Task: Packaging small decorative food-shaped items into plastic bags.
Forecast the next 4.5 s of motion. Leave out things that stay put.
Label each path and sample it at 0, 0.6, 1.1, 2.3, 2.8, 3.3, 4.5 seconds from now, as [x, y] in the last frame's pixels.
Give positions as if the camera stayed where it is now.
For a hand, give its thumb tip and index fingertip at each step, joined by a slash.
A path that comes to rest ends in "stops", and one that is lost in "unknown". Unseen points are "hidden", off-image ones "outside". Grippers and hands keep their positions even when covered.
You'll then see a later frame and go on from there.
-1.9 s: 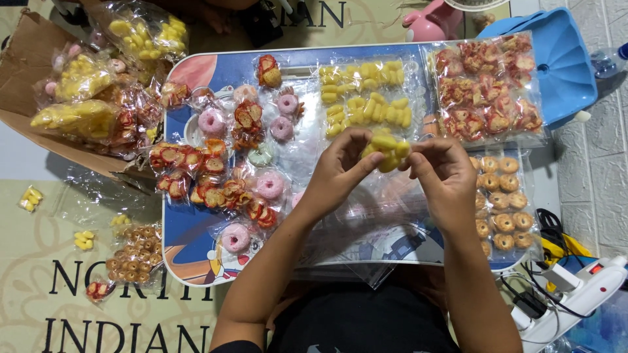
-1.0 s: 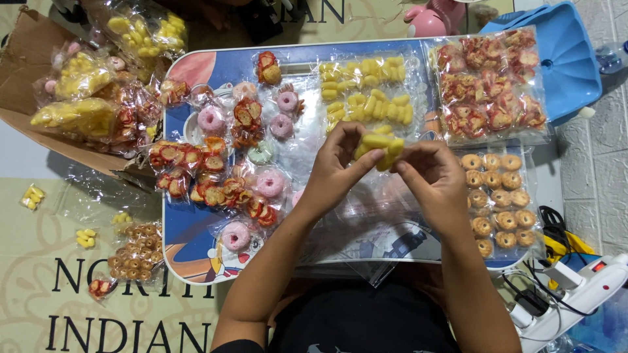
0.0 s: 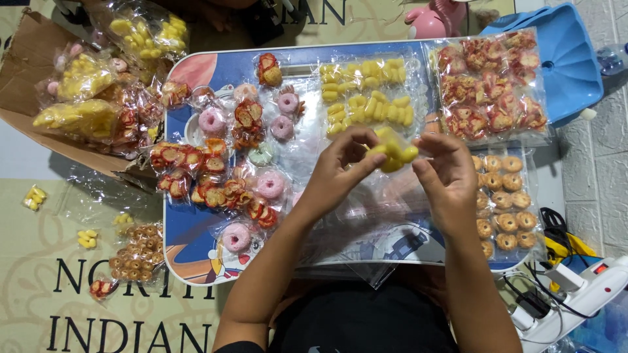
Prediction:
small packet of yellow pieces: [394, 150] [386, 164] [385, 168] [395, 151] [396, 145] [427, 137] [401, 214]
left hand: [384, 159]/[378, 143] [387, 161]/[385, 150] [388, 165]/[388, 156] [393, 167]/[385, 146] [391, 160]/[378, 143] [403, 182]/[393, 143] [392, 191]/[394, 184]
right hand: [415, 162]/[426, 136] [404, 165]/[411, 152] [403, 165]/[409, 155] [409, 167]/[424, 149] [406, 167]/[427, 144] [439, 159]/[452, 136] [417, 219]/[412, 201]

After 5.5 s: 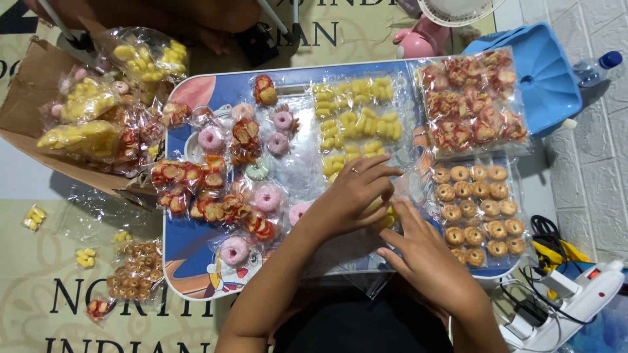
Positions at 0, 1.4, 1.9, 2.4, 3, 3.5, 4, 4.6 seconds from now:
small packet of yellow pieces: [385, 215] hidden [389, 161] stops
left hand: [386, 202]/[384, 198] [394, 202]/[394, 191] [336, 171]/[348, 139] [333, 178]/[347, 138] [324, 166]/[337, 128] [328, 169]/[338, 130] [326, 170]/[339, 131] [344, 166]/[353, 146]
right hand: [378, 253]/[378, 242] [376, 195]/[382, 155] [358, 215]/[380, 165] [358, 226]/[373, 177] [350, 231]/[348, 196] [345, 232]/[341, 202] [348, 232]/[356, 188] [348, 234]/[355, 190]

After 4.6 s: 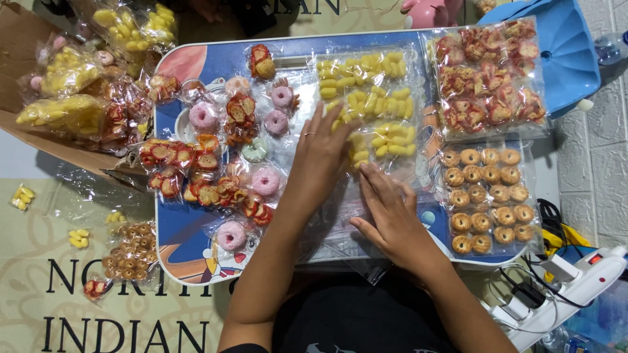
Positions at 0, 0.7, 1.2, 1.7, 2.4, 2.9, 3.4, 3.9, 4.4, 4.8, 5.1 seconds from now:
left hand: [346, 149]/[357, 127] [353, 151]/[362, 141] [352, 152]/[361, 142] [351, 153]/[361, 141] [351, 152]/[361, 141] [362, 156]/[377, 147] [360, 158]/[381, 142] [358, 160]/[379, 143] [388, 183]/[387, 148] [388, 204]/[378, 184] [387, 195]/[376, 186]
right hand: [349, 221]/[357, 175] [358, 213]/[372, 171] [364, 206]/[382, 169] [366, 203]/[383, 164] [367, 205]/[380, 163] [365, 220]/[371, 177] [368, 217]/[382, 174] [364, 217]/[377, 170] [368, 219]/[376, 174] [387, 210]/[383, 173] [383, 205]/[382, 176]

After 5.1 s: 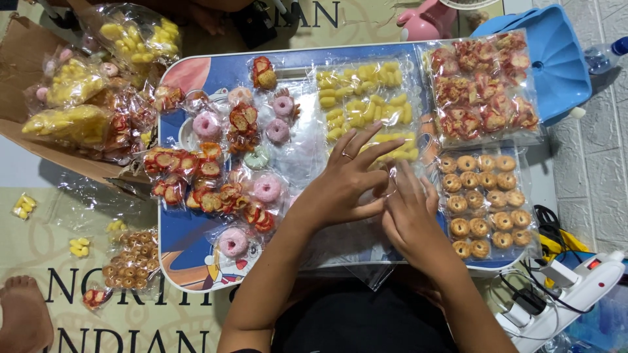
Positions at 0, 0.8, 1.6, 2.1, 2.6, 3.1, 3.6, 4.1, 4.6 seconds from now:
left hand: [387, 200]/[376, 191] [395, 197]/[385, 191] [396, 200]/[386, 190] [396, 199]/[387, 188] [397, 201]/[389, 187] [382, 179]/[388, 140] [353, 164]/[368, 128] [337, 165]/[360, 124] [360, 169]/[372, 162]
right hand: [384, 210]/[382, 182] [375, 193]/[372, 174] [389, 188]/[389, 169] [373, 190]/[374, 160] [367, 195]/[370, 160] [369, 209]/[389, 161] [369, 221]/[394, 175] [360, 224]/[373, 183] [359, 225]/[367, 185]

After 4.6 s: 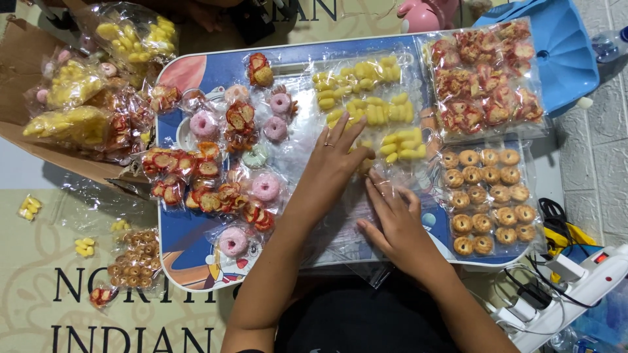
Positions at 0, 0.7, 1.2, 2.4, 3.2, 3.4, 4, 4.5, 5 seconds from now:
left hand: [358, 166]/[370, 159] [356, 165]/[371, 153] [359, 164]/[383, 152] [354, 167]/[383, 149] [355, 166]/[380, 153] [354, 165]/[381, 153] [351, 162]/[382, 155] [351, 163]/[383, 158] [351, 161]/[376, 157]
right hand: [358, 222]/[365, 182] [363, 214]/[382, 175] [365, 212]/[383, 174] [373, 230]/[379, 186] [364, 221]/[369, 187] [372, 224]/[378, 187] [370, 221]/[380, 181] [372, 215]/[383, 175] [373, 226]/[374, 187]

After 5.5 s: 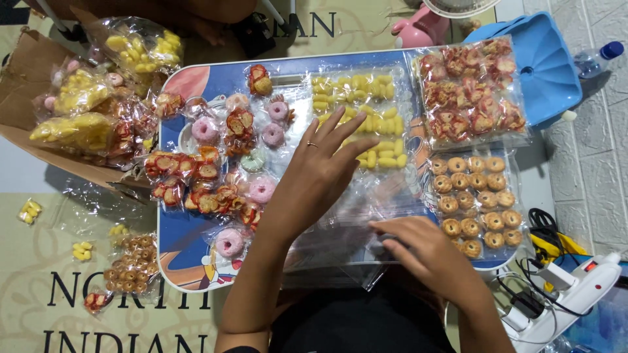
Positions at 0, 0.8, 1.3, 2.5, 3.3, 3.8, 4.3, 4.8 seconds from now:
left hand: [353, 164]/[373, 146] [362, 134]/[353, 100] [363, 137]/[354, 103] [364, 133]/[348, 96] [365, 123]/[355, 89] [366, 138]/[359, 103] [366, 142]/[361, 106] [365, 161]/[359, 122]
right hand: [386, 245]/[371, 224] [365, 130]/[367, 98] [362, 134]/[364, 101] [365, 126]/[374, 91] [366, 129]/[370, 95] [367, 141]/[367, 105] [369, 143]/[370, 105] [368, 164]/[368, 127]

